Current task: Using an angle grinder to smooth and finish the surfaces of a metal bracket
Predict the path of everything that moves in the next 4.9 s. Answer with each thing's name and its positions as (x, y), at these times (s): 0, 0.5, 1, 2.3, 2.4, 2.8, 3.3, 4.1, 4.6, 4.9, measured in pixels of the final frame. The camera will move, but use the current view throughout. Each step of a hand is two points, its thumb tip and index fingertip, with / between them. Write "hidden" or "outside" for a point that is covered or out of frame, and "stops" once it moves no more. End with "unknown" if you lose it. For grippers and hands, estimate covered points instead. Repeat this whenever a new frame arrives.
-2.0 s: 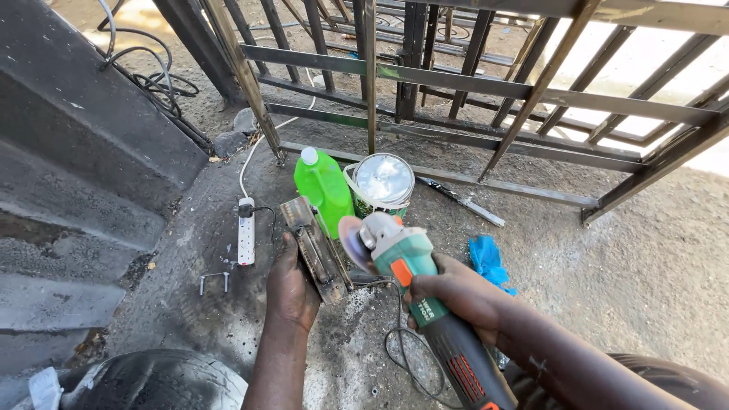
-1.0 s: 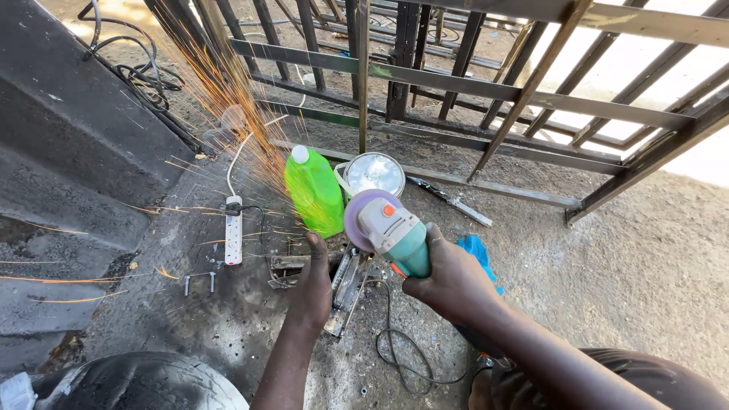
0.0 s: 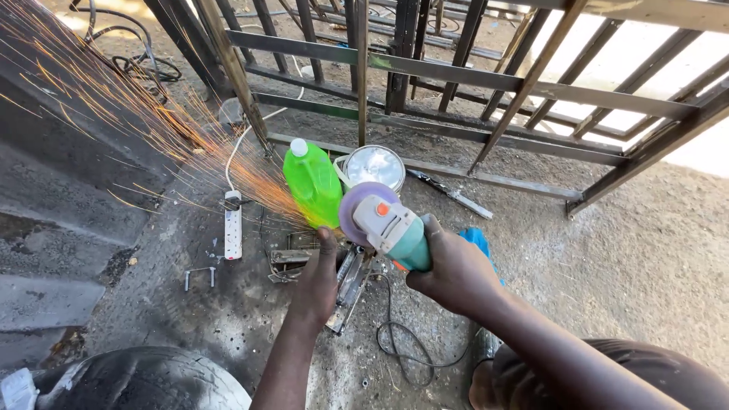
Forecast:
teal angle grinder: (413, 252) (414, 254) (432, 227) (410, 293) (412, 290) (414, 277) (406, 283) (404, 289) (404, 291) (410, 279)
metal bracket: (347, 285) (349, 285) (348, 267) (282, 235) (273, 238) (284, 242) (279, 244) (281, 241) (279, 242) (285, 241)
left hand: (319, 223)/(332, 234) (318, 225)/(334, 235) (304, 236)/(324, 237) (277, 228)/(281, 235) (267, 227)/(276, 243) (279, 229)/(271, 249) (277, 229)/(280, 243) (281, 228)/(282, 246) (276, 226)/(280, 244) (284, 231)/(287, 247)
right hand: (406, 278)/(421, 239) (406, 280)/(422, 241) (423, 255)/(441, 219) (413, 330)/(412, 289) (402, 322)/(416, 283) (418, 308)/(425, 272) (407, 317)/(409, 269) (408, 325)/(414, 286) (408, 327)/(416, 286) (412, 313)/(421, 278)

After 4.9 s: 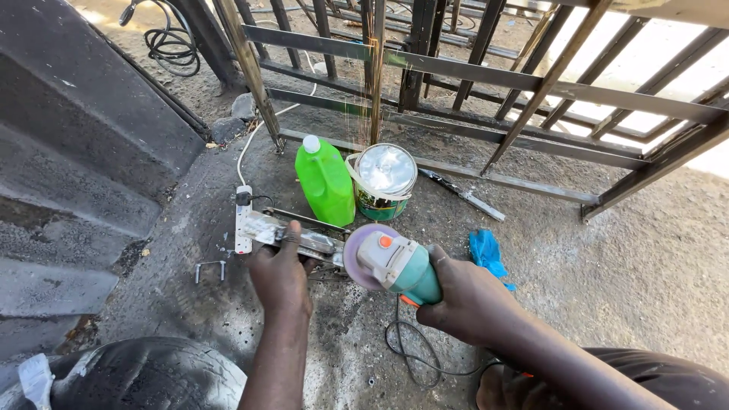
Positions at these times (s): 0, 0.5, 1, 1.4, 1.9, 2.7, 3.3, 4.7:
teal angle grinder: (421, 280) (425, 276) (425, 280) (426, 277) (427, 278) (423, 280) (424, 276) (458, 236)
metal bracket: (296, 238) (303, 237) (298, 238) (301, 236) (297, 235) (300, 234) (304, 235) (346, 248)
left hand: (295, 228)/(297, 244) (305, 225)/(304, 245) (298, 225)/(293, 242) (300, 223)/(290, 253) (296, 222)/(297, 234) (301, 222)/(302, 236) (308, 221)/(311, 238) (335, 227)/(349, 234)
right hand: (422, 315)/(432, 280) (427, 311)/(435, 270) (431, 316)/(434, 274) (428, 313)/(433, 270) (430, 314)/(432, 256) (426, 318)/(432, 278) (427, 312)/(437, 273) (438, 266)/(452, 229)

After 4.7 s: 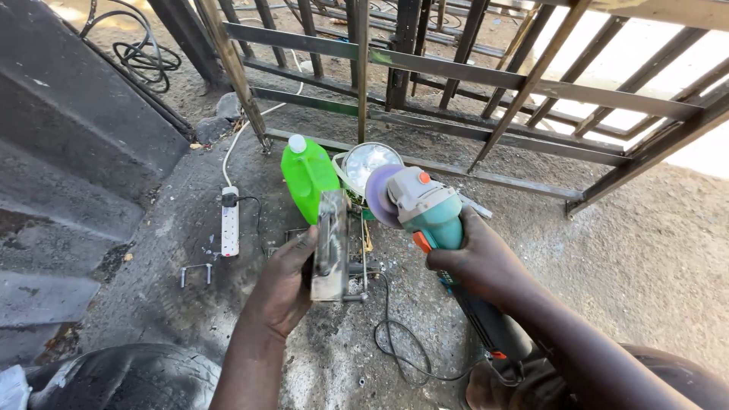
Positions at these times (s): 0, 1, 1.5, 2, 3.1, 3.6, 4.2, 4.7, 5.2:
teal angle grinder: (444, 235) (452, 226) (444, 235) (447, 234) (431, 262) (427, 264) (429, 262) (439, 246) (441, 236)
metal bracket: (331, 248) (364, 247) (363, 261) (358, 260) (352, 275) (346, 275) (345, 275) (343, 269) (343, 265)
left hand: (320, 227)/(335, 234) (363, 271)/(361, 230) (367, 279)/(372, 243) (359, 282)/(361, 235) (352, 272)/(354, 257) (353, 275)/(359, 249) (353, 271)/(355, 255) (347, 281)/(349, 244) (340, 295)/(346, 246)
right hand: (424, 265)/(439, 228) (434, 254)/(440, 213) (431, 264)/(428, 215) (436, 264)/(432, 212) (428, 293)/(416, 218) (429, 299)/(410, 234) (431, 298)/(411, 225) (434, 278)/(428, 227) (430, 268)/(425, 221)

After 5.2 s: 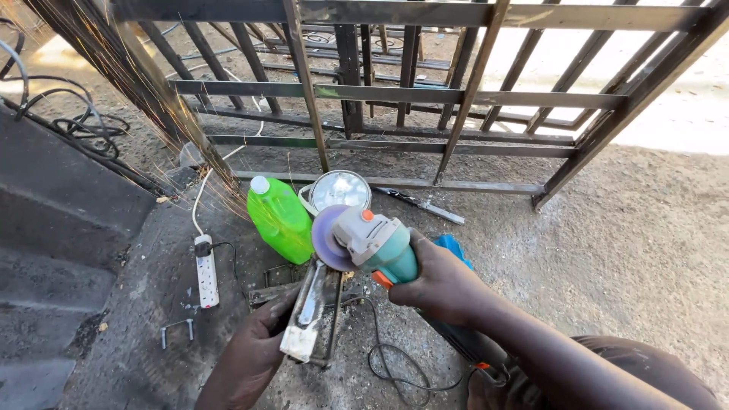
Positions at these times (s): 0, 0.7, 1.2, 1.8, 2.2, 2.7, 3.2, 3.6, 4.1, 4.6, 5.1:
teal angle grinder: (400, 262) (396, 263) (396, 264) (414, 248) (412, 255) (407, 257) (405, 273) (396, 293) (421, 246) (428, 243) (418, 251)
metal bracket: (312, 305) (312, 303) (319, 312) (283, 275) (275, 271) (301, 282) (304, 282) (294, 271) (298, 275) (259, 260) (251, 290)
left hand: (312, 337)/(315, 284) (316, 326)/(318, 282) (321, 342)/(321, 288) (264, 308)/(270, 277) (238, 301)/(258, 274) (230, 284)/(286, 274) (229, 282)/(294, 270) (207, 285)/(227, 250) (278, 289)/(296, 270) (246, 293)/(237, 249) (200, 286)/(236, 251)
right hand: (392, 296)/(384, 248) (385, 296)/(384, 250) (388, 298)/(389, 253) (400, 276)/(403, 233) (396, 277)/(396, 250) (394, 288)/(403, 251) (397, 305)/(400, 268) (397, 328)/(385, 269) (405, 275)/(406, 229) (409, 260)/(409, 229) (399, 273)/(404, 239)

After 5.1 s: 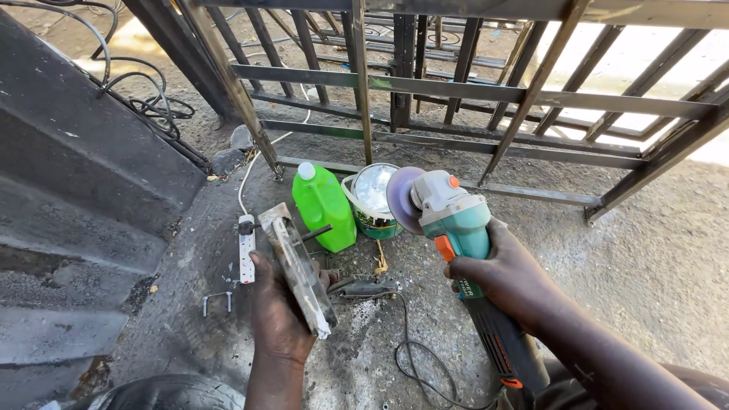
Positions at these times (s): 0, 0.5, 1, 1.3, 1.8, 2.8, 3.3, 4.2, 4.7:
teal angle grinder: (468, 249) (465, 253) (456, 265) (444, 283) (417, 330) (407, 315) (409, 321) (415, 319) (430, 294)
metal bracket: (297, 270) (318, 264) (295, 267) (285, 263) (276, 244) (260, 269) (276, 269) (279, 271) (286, 271)
left hand: (254, 260)/(284, 231) (327, 257)/(313, 237) (256, 258)/(287, 241) (267, 254)/(274, 251) (262, 252)/(270, 237) (216, 257)/(249, 244) (237, 260)/(264, 246) (241, 258)/(268, 251) (240, 256)/(275, 248)
right hand: (447, 269)/(454, 236) (448, 274)/(450, 237) (439, 289)/(443, 250) (428, 309)/(424, 261) (414, 347)/(394, 319) (402, 346)/(402, 302) (410, 356)/(418, 316) (414, 353)/(413, 309) (424, 328)/(413, 269)

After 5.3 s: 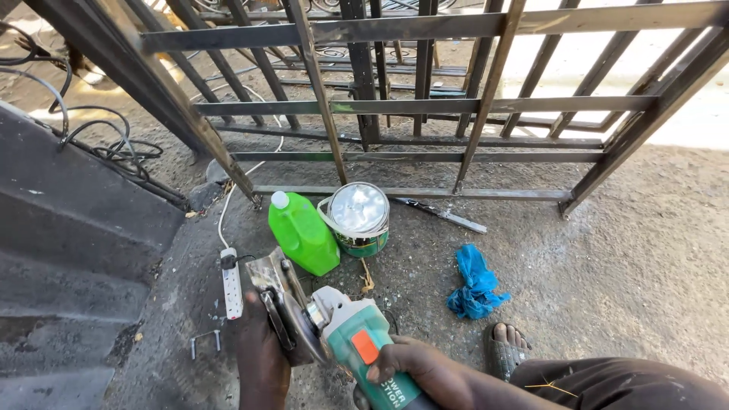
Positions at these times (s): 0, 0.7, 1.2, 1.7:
teal angle grinder: (370, 353) (366, 338) (366, 332) (384, 328)
metal bracket: (280, 303) (286, 304) (288, 316) (274, 311)
left hand: (248, 296)/(272, 286) (262, 295)/(287, 290) (267, 295)/(292, 306) (239, 298)/(263, 286)
right hand: (375, 374)/(357, 370) (369, 356)/(357, 346) (363, 349)/(349, 332) (377, 355)/(365, 316)

